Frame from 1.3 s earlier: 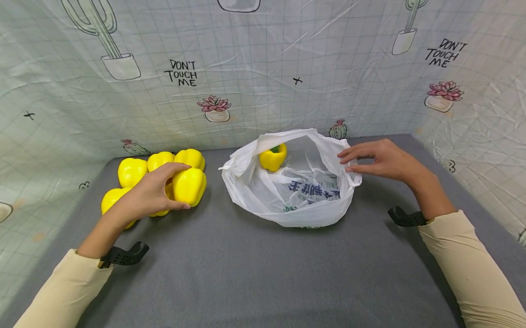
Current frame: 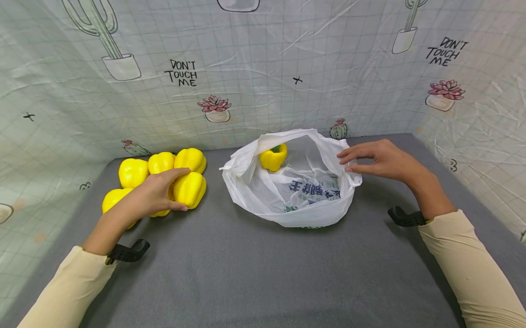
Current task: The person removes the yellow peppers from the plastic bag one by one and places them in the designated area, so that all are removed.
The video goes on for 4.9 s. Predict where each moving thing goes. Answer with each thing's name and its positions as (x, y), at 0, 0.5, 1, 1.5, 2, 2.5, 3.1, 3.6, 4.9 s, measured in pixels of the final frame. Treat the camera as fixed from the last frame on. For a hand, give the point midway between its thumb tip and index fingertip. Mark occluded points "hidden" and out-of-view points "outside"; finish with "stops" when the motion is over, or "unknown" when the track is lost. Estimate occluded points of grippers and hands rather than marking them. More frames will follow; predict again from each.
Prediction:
yellow bell pepper: (274, 157) (274, 157) (274, 157) (274, 157) (274, 157) (273, 156) (275, 157) (285, 160) (291, 145)
left hand: (185, 190) (189, 185) (217, 162) (262, 154) (285, 151) (279, 150) (277, 153) (291, 161) (292, 144)

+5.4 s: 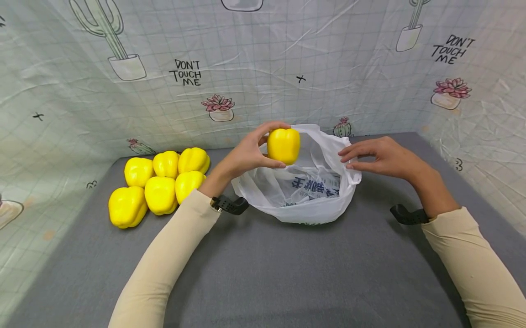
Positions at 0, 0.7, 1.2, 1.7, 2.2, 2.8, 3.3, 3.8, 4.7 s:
yellow bell pepper: (284, 146) (265, 149) (252, 155) (221, 165) (201, 175) (190, 184) (187, 192) (184, 196) (168, 206)
left hand: (286, 146) (267, 149) (253, 155) (221, 166) (202, 176) (189, 184) (185, 192) (183, 196) (167, 206)

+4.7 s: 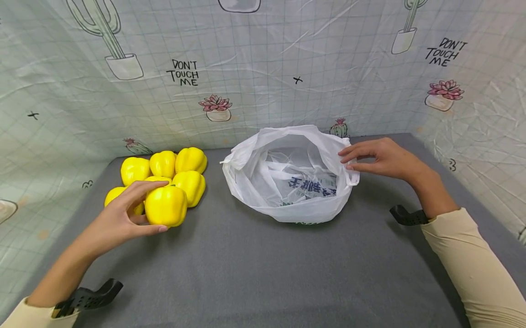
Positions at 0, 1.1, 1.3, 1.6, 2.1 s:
yellow bell pepper: (165, 206) (138, 227) (133, 230) (123, 242) (106, 248)
left hand: (164, 206) (135, 227) (131, 230) (119, 241) (98, 247)

